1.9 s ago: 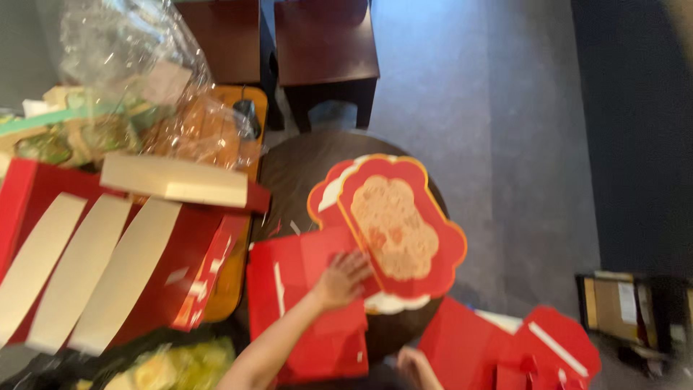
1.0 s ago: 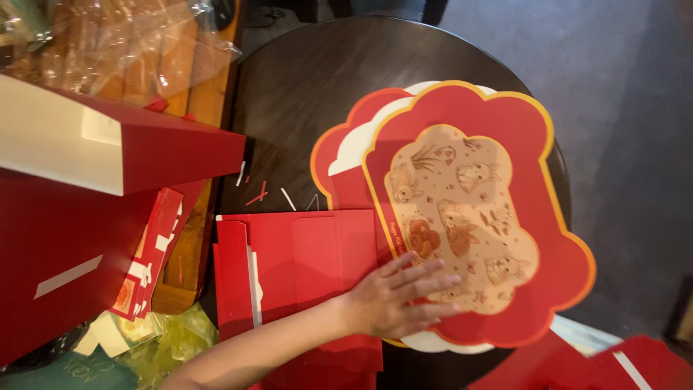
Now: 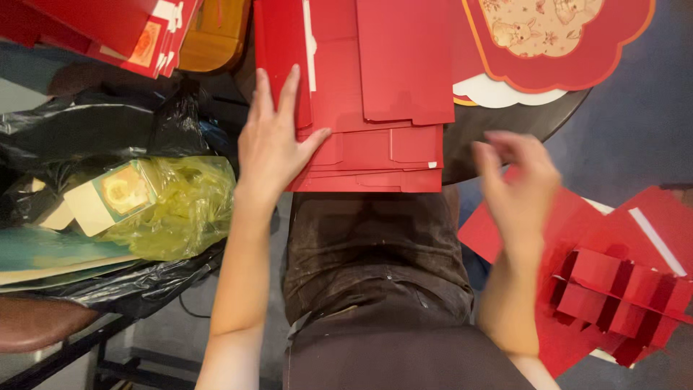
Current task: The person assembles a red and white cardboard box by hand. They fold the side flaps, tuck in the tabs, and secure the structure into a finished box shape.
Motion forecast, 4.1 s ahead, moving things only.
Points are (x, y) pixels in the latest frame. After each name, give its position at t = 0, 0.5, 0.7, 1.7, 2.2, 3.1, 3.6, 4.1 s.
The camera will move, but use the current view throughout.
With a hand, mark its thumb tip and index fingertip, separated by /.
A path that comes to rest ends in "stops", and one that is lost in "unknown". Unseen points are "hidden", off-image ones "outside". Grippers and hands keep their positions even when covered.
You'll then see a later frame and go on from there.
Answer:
red and white cardboard box blank: (357, 49) (388, 56) (462, 40) (512, 36) (517, 49) (463, 69) (446, 62) (450, 52)
left hand: (327, 135)/(291, 68) (306, 117)/(299, 77) (314, 91)/(310, 51) (395, 82)/(411, 57) (421, 75)/(421, 46) (404, 174)/(417, 155) (406, 153)/(399, 138) (406, 156)/(407, 105)
right hand: (481, 151)/(492, 143) (467, 120)/(495, 80) (574, 134)/(543, 121) (606, 112)/(610, 86) (606, 124)/(644, 98) (523, 182)/(516, 162) (501, 160)/(503, 149) (495, 150)/(536, 97)

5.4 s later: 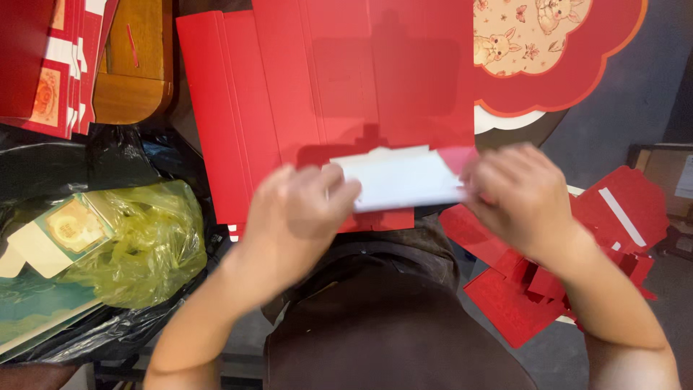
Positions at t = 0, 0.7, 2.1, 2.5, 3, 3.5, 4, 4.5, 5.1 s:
red and white cardboard box blank: (374, 81) (389, 61) (390, 52) (392, 58) (393, 59) (391, 61) (392, 58) (395, 36) (405, 27)
left hand: (348, 207)/(343, 201) (347, 167)/(357, 150) (355, 152)/(367, 75) (361, 151)/(382, 95) (364, 148)/(373, 100) (366, 156)/(388, 117) (370, 184)/(383, 128) (306, 182)/(306, 136) outside
right hand: (459, 191)/(483, 191) (441, 166)/(424, 144) (429, 150)/(440, 80) (422, 150)/(409, 108) (425, 143)/(406, 113) (419, 144)/(398, 126) (417, 177)/(408, 130) (473, 174)/(487, 120) outside

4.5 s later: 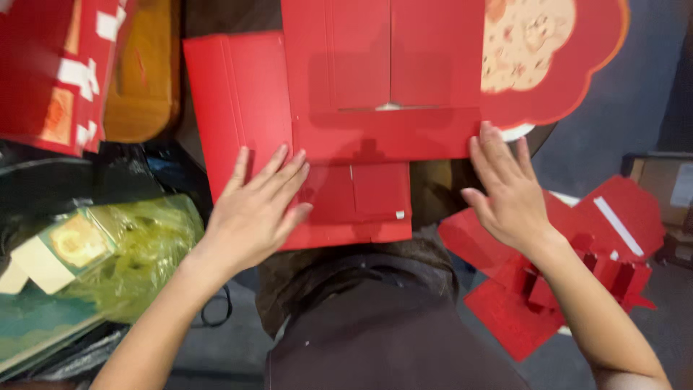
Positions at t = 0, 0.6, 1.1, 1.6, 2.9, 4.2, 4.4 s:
red and white cardboard box blank: (384, 65) (394, 56) (386, 161) (377, 176) (365, 153) (374, 195) (374, 194)
left hand: (305, 201)/(304, 157) outside (362, 13)/outside (311, 67)/(335, 58) (312, 38)/(334, 32) (303, 106)/(314, 86) (299, 109)/(314, 88)
right hand: (465, 189)/(474, 138) outside (477, 40)/(469, 23) (438, 54)/(429, 27) (411, 27)/(390, 14) (432, 90)/(415, 72) (425, 100)/(414, 76)

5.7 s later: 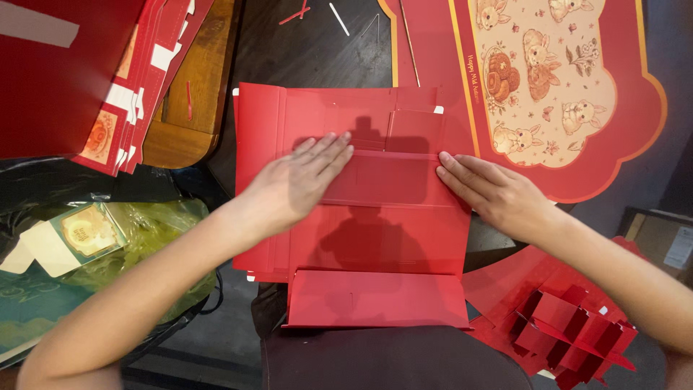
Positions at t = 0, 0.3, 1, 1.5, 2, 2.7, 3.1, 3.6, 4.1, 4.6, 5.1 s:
red and white cardboard box blank: (379, 238) (381, 239) (386, 236) (415, 219) (442, 140) (430, 109) (430, 117) (440, 116) (434, 106) (467, 71) (464, 87)
left hand: (310, 188)/(347, 144) (381, 197)/(384, 145) (315, 162)/(310, 132) (438, 142)/(420, 135) (413, 30)/(399, 49) (390, 182)/(396, 116) (303, 152)/(295, 92) (321, 159)/(332, 137) (380, 137)/(362, 118) (378, 160)/(394, 152) (385, 159)/(402, 152)
right hand: (474, 193)/(442, 163) (418, 199)/(406, 160) (475, 159)/(470, 140) (507, 131)/(497, 112) unknown

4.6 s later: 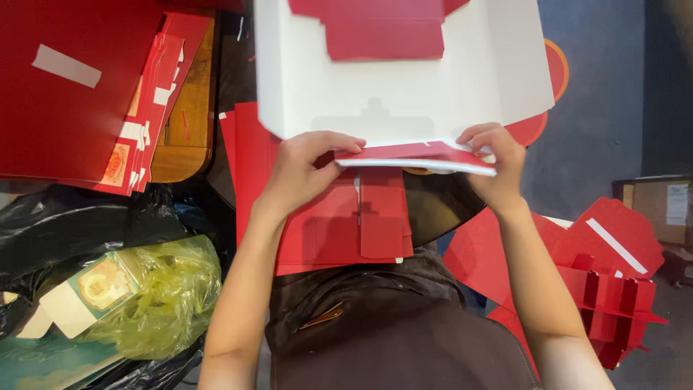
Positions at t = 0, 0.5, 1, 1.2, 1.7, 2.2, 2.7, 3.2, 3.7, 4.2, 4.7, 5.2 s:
red and white cardboard box blank: (395, 76) (401, 91) (403, 76) (403, 78) (399, 98) (400, 97) (400, 85) (400, 79) (400, 76) (406, 110) (404, 103) (423, 83)
left hand: (340, 162)/(350, 151) (350, 164)/(362, 155) (369, 146)/(354, 110) (369, 146)/(357, 107) (362, 194)/(373, 175) (363, 192)/(371, 174) (372, 156)/(366, 155) (370, 146)/(363, 136) (382, 184)/(389, 153) (338, 196)/(348, 190) outside (382, 141)/(385, 89)
right hand: (460, 151)/(474, 151) (446, 176)/(435, 160) (429, 152)/(452, 122) (424, 149)/(445, 116) (432, 197)/(428, 182) (434, 196)/(418, 173) (425, 159)/(418, 150) (422, 155)/(426, 147) (420, 189)/(405, 156) (462, 97)/(473, 39) (495, 105)/(485, 107) (414, 194)/(393, 190)

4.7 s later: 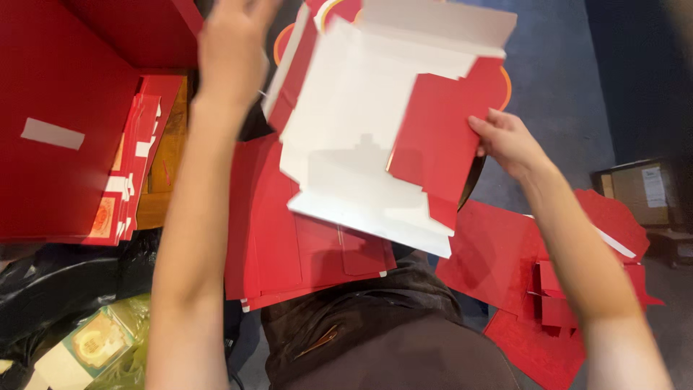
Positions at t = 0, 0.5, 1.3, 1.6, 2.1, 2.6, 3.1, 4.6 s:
red and white cardboard box blank: (384, 125) (397, 108) (392, 69) (389, 38) (388, 37) (387, 37) (386, 50) (383, 45)
left hand: (259, 25)/(274, 8) (365, 165)/(362, 116) (350, 104)/(337, 88) (342, 82)/(350, 77) (352, 112)/(348, 101) (354, 109)/(347, 58) (355, 134)/(357, 126) (362, 111)/(365, 92)
right hand: (470, 120)/(461, 122) (401, 212)/(381, 210) (449, 119)/(457, 103) (440, 97)/(445, 86) (415, 115)/(419, 105) (409, 105)/(434, 76) (416, 142)/(416, 124) (410, 110)/(410, 101)

